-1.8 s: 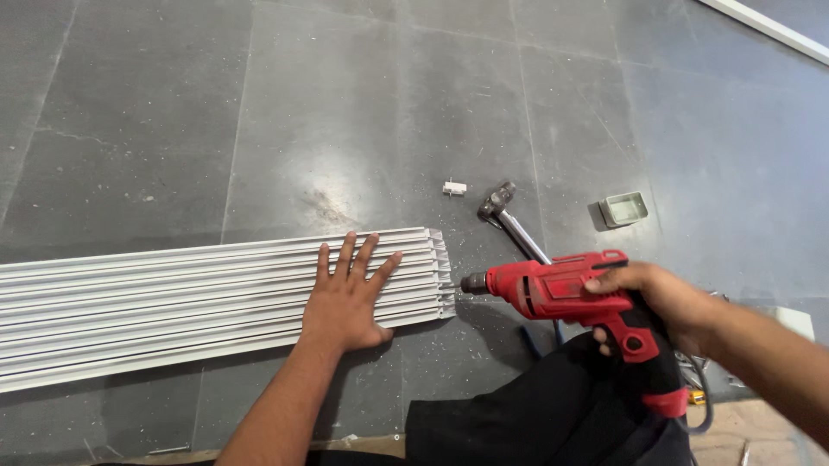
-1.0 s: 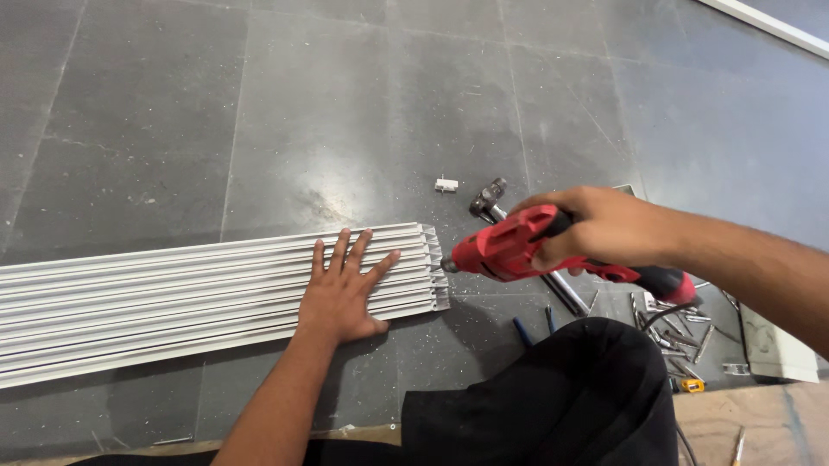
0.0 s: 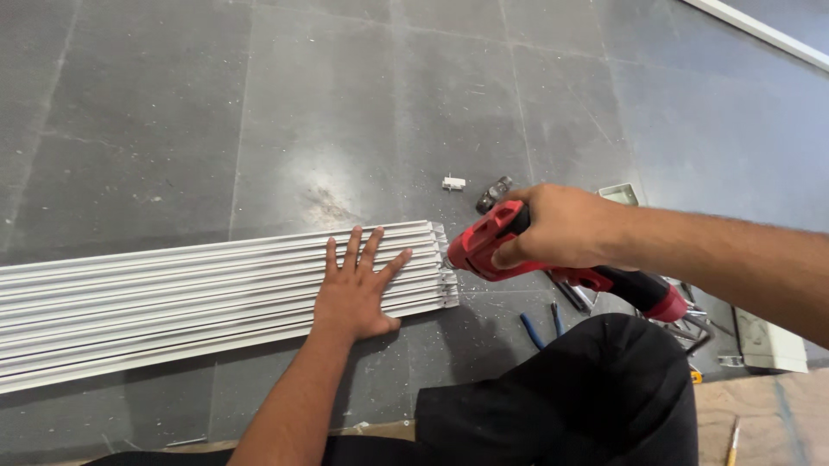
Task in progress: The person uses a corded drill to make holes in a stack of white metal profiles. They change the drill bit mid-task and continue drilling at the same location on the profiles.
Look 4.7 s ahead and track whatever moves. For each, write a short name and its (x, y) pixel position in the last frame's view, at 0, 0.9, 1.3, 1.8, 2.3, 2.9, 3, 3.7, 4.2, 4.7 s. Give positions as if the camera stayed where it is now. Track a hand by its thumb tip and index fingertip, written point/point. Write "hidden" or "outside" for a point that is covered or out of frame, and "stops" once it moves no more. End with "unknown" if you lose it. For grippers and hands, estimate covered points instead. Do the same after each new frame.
red corded drill: (512, 243) (493, 249) (488, 248) (481, 247) (478, 245) (499, 232) (496, 233) (500, 236) (503, 235) (493, 259)
right hand: (499, 264)/(500, 220) (496, 281)/(492, 222) (497, 282)/(486, 222) (496, 279)/(484, 227) (502, 276)/(486, 227) (490, 249)/(498, 224) (488, 248)/(496, 225) (494, 252)/(503, 224) (494, 251)/(496, 229) (524, 290)/(488, 243)

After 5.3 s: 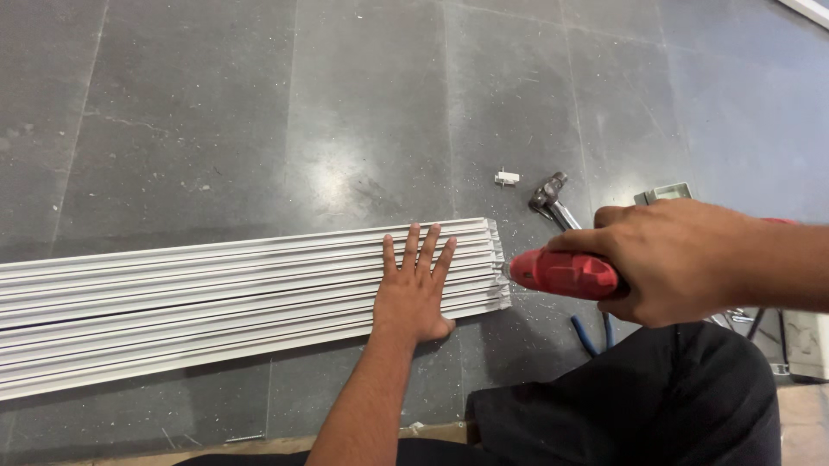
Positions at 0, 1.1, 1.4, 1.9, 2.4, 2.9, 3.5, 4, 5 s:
red corded drill: (570, 273) (563, 262) (556, 252) (711, 379) (685, 419) (705, 425) (741, 427) (798, 448) (738, 459)
thin twist drill bit: hidden hidden hidden (583, 250) (586, 278) (600, 282) (629, 280) (747, 311) (695, 346)
left hand: (448, 326)/(450, 241) (450, 325)/(451, 240) (449, 326)/(450, 239) (510, 322)/(475, 240) (704, 327)/(694, 347) (725, 345)/(720, 356) (749, 341)/(746, 357) outside/(828, 372) (749, 390)/(740, 396)
right hand: (617, 306)/(560, 249) (605, 297)/(563, 237) (595, 286)/(564, 233) (722, 420)/(734, 354) (690, 435)/(701, 418) (711, 441)/(723, 415) (745, 440)/(765, 420) outside/(817, 455) outside/(774, 456)

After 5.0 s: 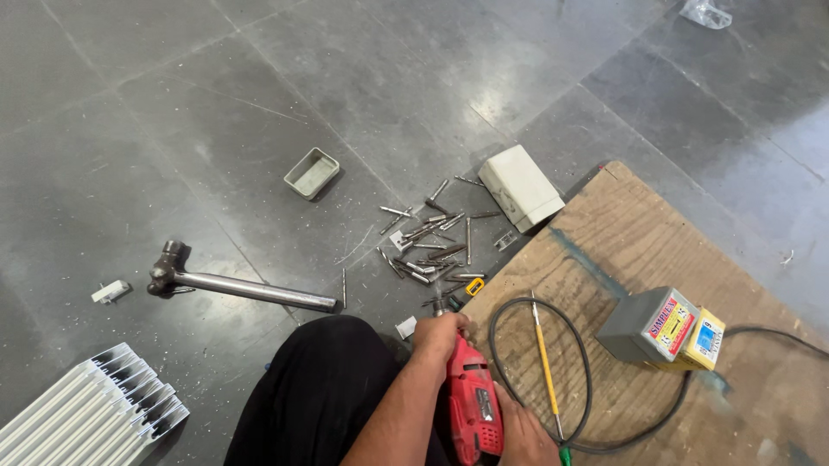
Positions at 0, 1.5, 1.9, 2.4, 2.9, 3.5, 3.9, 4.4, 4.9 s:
red corded drill: (473, 401) (464, 388) (468, 384) (464, 379) (440, 370) outside outside outside outside
short silver drill bit: hidden hidden hidden (445, 211) (406, 222) (245, 418) outside outside (215, 455)
left hand: (465, 321)/(464, 330) (461, 308)/(458, 321) (467, 307)/(462, 319) (464, 311)/(461, 322) (447, 301)/(445, 312) outside outside outside/(238, 455) (188, 424)/(220, 441)
right hand: (486, 423)/(500, 377) (467, 240)/(470, 218) (448, 242)/(461, 211) (451, 222)/(451, 213) (416, 230)/(404, 198) (247, 433)/(230, 394) outside/(187, 463) outside outside

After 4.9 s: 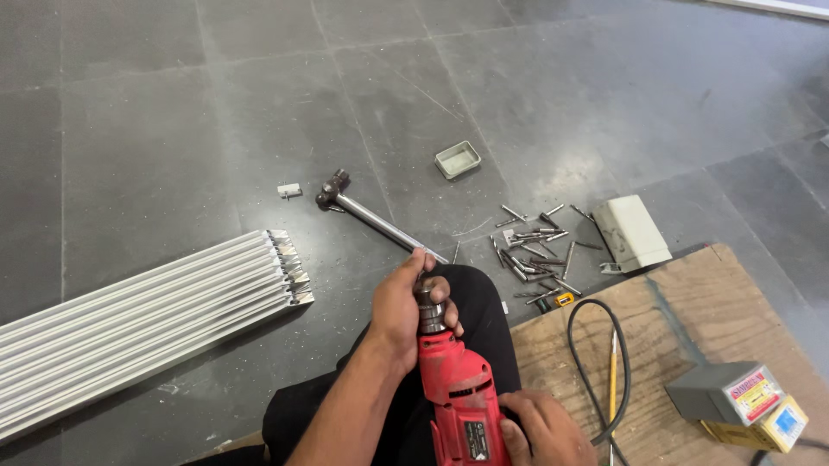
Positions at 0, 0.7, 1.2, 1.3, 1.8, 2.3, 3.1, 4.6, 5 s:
right hand: (502, 418)/(505, 399) (500, 425)/(518, 424) (503, 421)/(515, 419) (504, 422)/(515, 419) (506, 420)/(514, 418) (510, 419)/(516, 414) (506, 412)/(509, 405) (493, 304)/(465, 293) (458, 313)/(459, 295)

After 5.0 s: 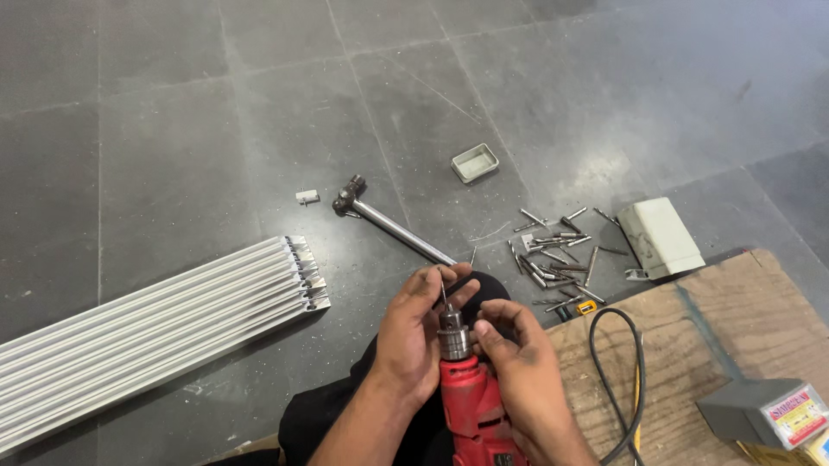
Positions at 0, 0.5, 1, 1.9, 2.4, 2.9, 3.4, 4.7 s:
red corded drill: (477, 414) (468, 411) (406, 335) (405, 348) (408, 348) (402, 349) (407, 350) (408, 357)
short silver drill bit: (444, 290) (428, 283) (355, 221) (357, 226) (365, 230) (362, 238) stops
left hand: (429, 272)/(447, 280) (408, 265)/(431, 268) (334, 220)/(355, 225) (332, 208)/(362, 217) (344, 212)/(368, 213) (340, 214)/(366, 216) (350, 223)/(370, 228) (348, 230)/(367, 236)
right hand: (475, 331)/(477, 311) (442, 347)/(460, 317) (392, 225)/(393, 210) (390, 291)/(400, 239) (402, 263)/(410, 237) (386, 287)/(398, 249) (387, 282)/(392, 243) (368, 292)/(388, 268)

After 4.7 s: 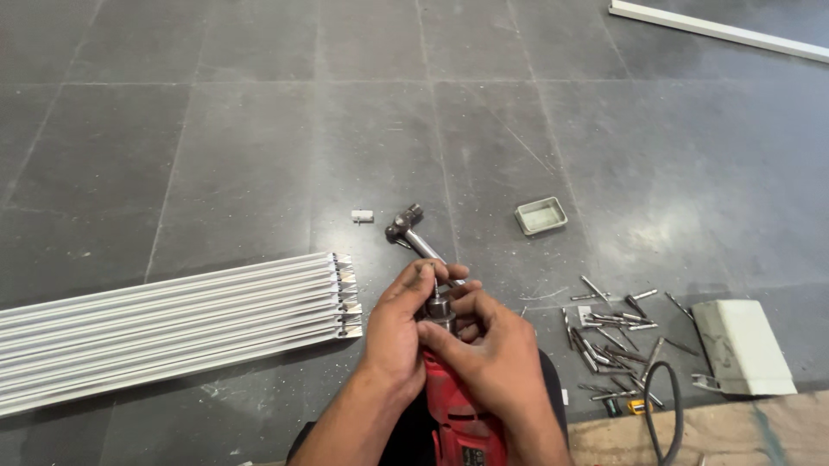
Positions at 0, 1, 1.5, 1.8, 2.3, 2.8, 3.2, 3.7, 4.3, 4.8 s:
red corded drill: (461, 414) (476, 413) (480, 409) (471, 415) (224, 396) (211, 390) (206, 398) (209, 398) (223, 391) (239, 357)
short silver drill bit: (437, 285) (422, 281) (414, 297) (404, 307) (126, 288) (127, 301) (128, 306) (138, 311) (148, 317) (168, 305)
left hand: (422, 266)/(440, 277) (416, 269)/(436, 273) (433, 317)/(433, 293) (432, 311)/(435, 340) (182, 293)/(182, 323) (180, 310)/(178, 327) (173, 313)/(170, 333) (169, 318)/(167, 335) (185, 311)/(197, 324) (174, 309)/(163, 318)
right hand: (428, 333)/(451, 311) (423, 326)/(455, 313) (472, 426)/(499, 371) (475, 435)/(505, 389) (290, 444)/(266, 377) (259, 426)/(241, 370) (252, 431)/(254, 387) (252, 426)/(243, 374) (260, 441)/(252, 370) (273, 413)/(273, 342)

